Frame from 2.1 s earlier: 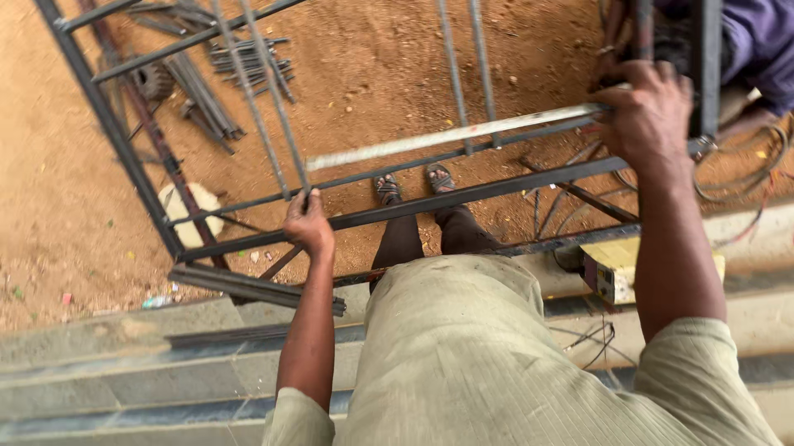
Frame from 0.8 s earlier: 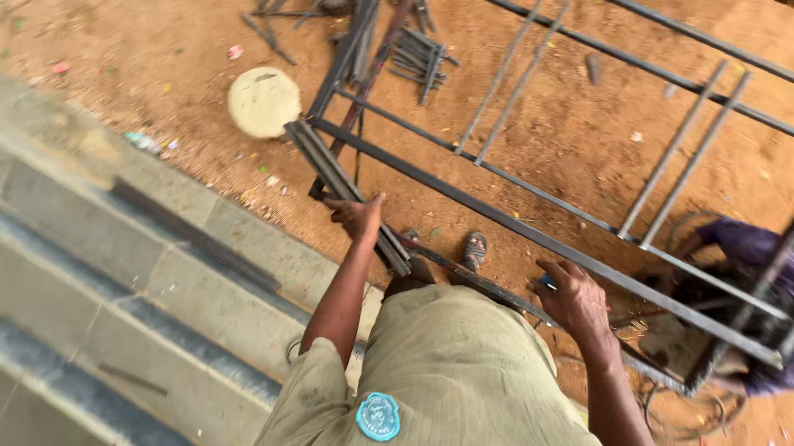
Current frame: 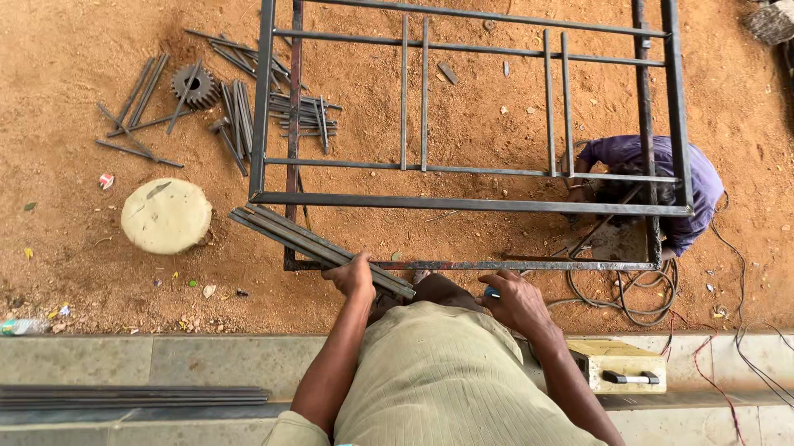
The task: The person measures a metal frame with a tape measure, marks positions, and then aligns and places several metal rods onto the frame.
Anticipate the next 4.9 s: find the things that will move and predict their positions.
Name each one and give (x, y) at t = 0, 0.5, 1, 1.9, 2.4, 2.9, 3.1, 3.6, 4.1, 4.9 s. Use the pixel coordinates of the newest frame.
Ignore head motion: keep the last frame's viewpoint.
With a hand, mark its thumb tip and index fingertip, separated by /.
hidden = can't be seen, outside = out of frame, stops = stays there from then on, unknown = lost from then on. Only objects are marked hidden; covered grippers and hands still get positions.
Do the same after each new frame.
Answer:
blue tape measure: (491, 294) (497, 295) (511, 317) (465, 274) (452, 285) (435, 226) hidden hidden hidden (498, 215)
bundle of dark metal rods: (323, 251) (319, 265) (320, 304) (356, 368) outside outside outside outside outside outside
left hand: (363, 252)/(325, 271) (358, 272)/(348, 271) (351, 309)/(347, 309) (387, 394)/(372, 397) (395, 440)/outside outside outside outside outside (417, 410)/(409, 425)
right hand: (482, 301)/(481, 280) (486, 305)/(488, 282) (504, 327)/(500, 307) (456, 290)/(448, 273) (451, 303)/(437, 292) (413, 243)/(412, 219) (435, 233)/(436, 207) (463, 248)/(468, 223) (466, 248)/(473, 224) (461, 230)/(479, 211)

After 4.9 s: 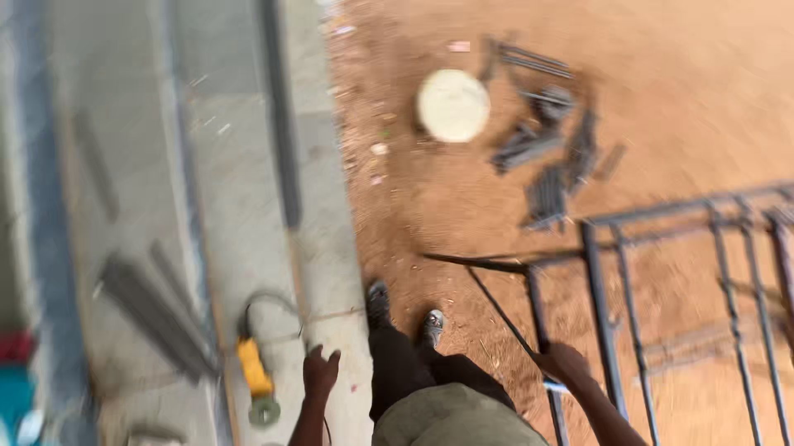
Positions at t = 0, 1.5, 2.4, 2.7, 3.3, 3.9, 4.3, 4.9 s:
blue tape measure: (555, 385) (668, 342) (640, 274) (642, 278) (595, 261) hidden hidden hidden
left hand: (342, 345)/(321, 338) (670, 324)/(645, 335) (667, 277)/(656, 278) (667, 284)/(658, 283) (591, 280)/(586, 274) (574, 248)/(560, 227) (579, 252)/(574, 234) (583, 252)/(580, 241)
right hand: (527, 352)/(547, 365) (706, 362)/(712, 353) outside outside (667, 420)/(656, 418) outside outside outside

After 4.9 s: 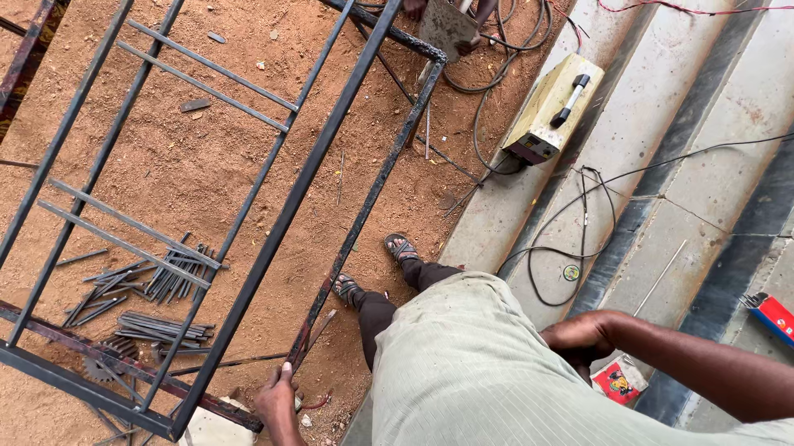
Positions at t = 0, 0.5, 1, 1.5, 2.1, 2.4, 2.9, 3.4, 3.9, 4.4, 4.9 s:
blue tape measure: hidden hidden hidden hidden hidden (281, 375) (260, 349) (252, 341) (260, 279) (288, 223) (314, 233)
left hand: (286, 373)/(279, 371) (283, 374)/(275, 372) (285, 384)/(274, 381) (286, 379)/(275, 380) (297, 384)/(296, 383) (277, 364)/(279, 365) (238, 343)/(254, 331) (224, 351)/(235, 348) (105, 394)/(128, 399) (155, 360)/(157, 367) (206, 346)/(215, 355)
right hand: (526, 342)/(525, 369) (508, 332)/(497, 357) (494, 303)/(485, 333) (501, 310)/(513, 308) (312, 329)/(302, 310) (298, 358)/(284, 334) (257, 378)/(237, 348) (260, 351)/(245, 335) (275, 270)/(255, 274) (281, 229)/(275, 212) (309, 237)/(304, 220)

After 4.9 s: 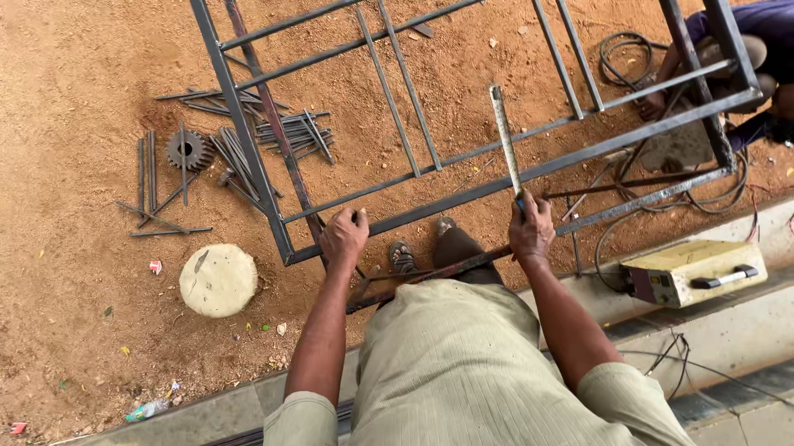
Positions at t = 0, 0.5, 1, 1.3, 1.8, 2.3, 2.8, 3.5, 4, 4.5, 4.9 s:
blue tape measure: (521, 206) (519, 209) (516, 203) (520, 206) (529, 207) (530, 205) (526, 202) (529, 208) (530, 209) (532, 213) (400, 239)
left hand: (361, 212)/(354, 224) (355, 209)/(348, 217) (350, 213)/(347, 223) (356, 211)/(350, 219) (363, 213)/(357, 220) (359, 217)/(354, 225) (361, 212)/(354, 220) (363, 213)/(359, 225) (365, 218)/(360, 227) (366, 220)/(362, 228) (410, 257)/(374, 228)
right hand: (514, 205)/(524, 191) (512, 209)/(522, 196) (510, 205)/(518, 192) (513, 206)/(521, 195) (520, 210)/(529, 197) (523, 206)/(531, 194) (520, 206)/(530, 191) (521, 209)/(530, 197) (523, 208)/(532, 196) (523, 208)/(549, 187) (415, 224)/(405, 217)

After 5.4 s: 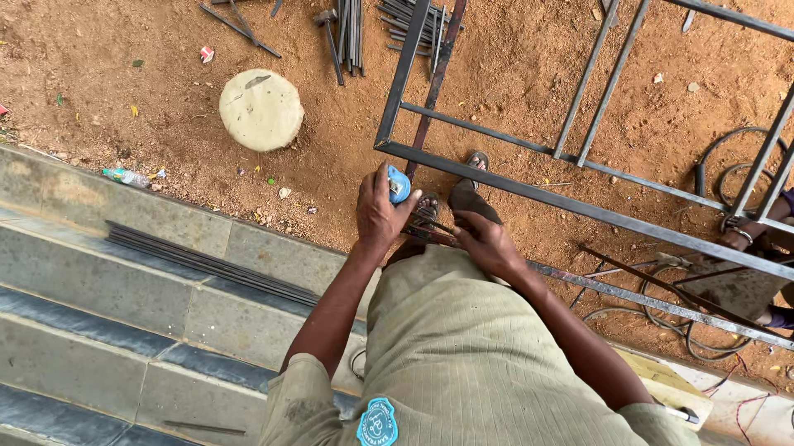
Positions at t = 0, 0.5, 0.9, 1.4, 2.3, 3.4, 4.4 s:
blue tape measure: (396, 185) (393, 143) (421, 147) (379, 156) stops
short square metal rod: (587, 72) (587, 72) (587, 72) (587, 72) (575, 60) (583, 68) (587, 69)
short square metal rod: (614, 79) (614, 79) (614, 79) (614, 79) (597, 71) (586, 71) (590, 72)
short square metal rod: (765, 142) (765, 142) (765, 142) (765, 142) (725, 135) (601, 91) (578, 82)
short square metal rod: (782, 176) (782, 176) (782, 176) (782, 176) (766, 134) (621, 86) (597, 77)
left hand: (421, 194)/(384, 160) (419, 154)/(380, 118) (472, 150)/(434, 102) (591, 123)/(541, 65) (595, 107)/(569, 96) (603, 82)/(579, 112) (610, 95)/(591, 110)
right hand: (456, 231)/(460, 212) (501, 253)/(508, 234) (554, 246)/(561, 228) (697, 173)/(763, 161) (715, 153)/(785, 145) (602, 105)/(603, 94) (684, 120)/(699, 103)

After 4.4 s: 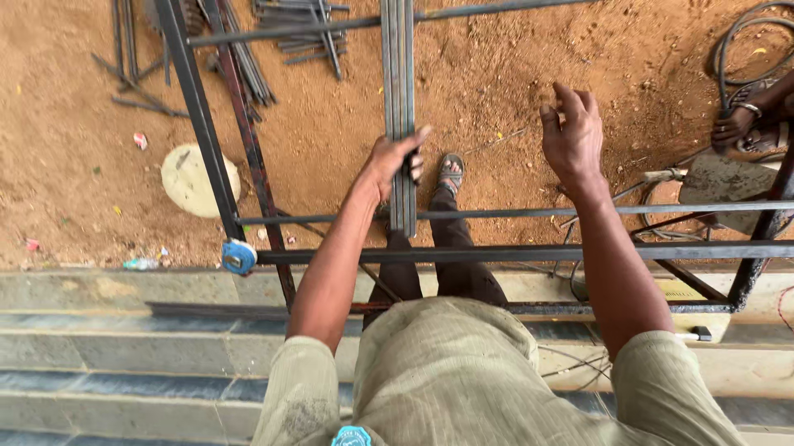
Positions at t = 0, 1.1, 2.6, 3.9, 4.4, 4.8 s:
short square metal rod: (392, 114) (350, 303) (354, 254) (326, 290) (305, 271) (315, 276)
short square metal rod: (398, 114) (355, 306) (361, 257) (427, 315) (697, 292) (731, 230)
short square metal rod: (404, 114) (358, 310) (367, 262) (430, 318) (702, 303) (735, 240)
short square metal rod: (411, 114) (362, 313) (373, 265) (432, 330) (702, 309) (736, 246)
long square metal rod: (471, 10) (505, 50) outside outside stops
left hand: (428, 133)/(425, 143) (375, 329)/(360, 342) (386, 284)/(365, 287) (329, 290)/(335, 290) (314, 294)/(318, 302) (327, 306)/(332, 312)
right hand: (545, 110)/(559, 83) (568, 45)/(594, 58) outside (438, 273)/(434, 266) (707, 267)/(703, 263) (739, 213)/(732, 211)

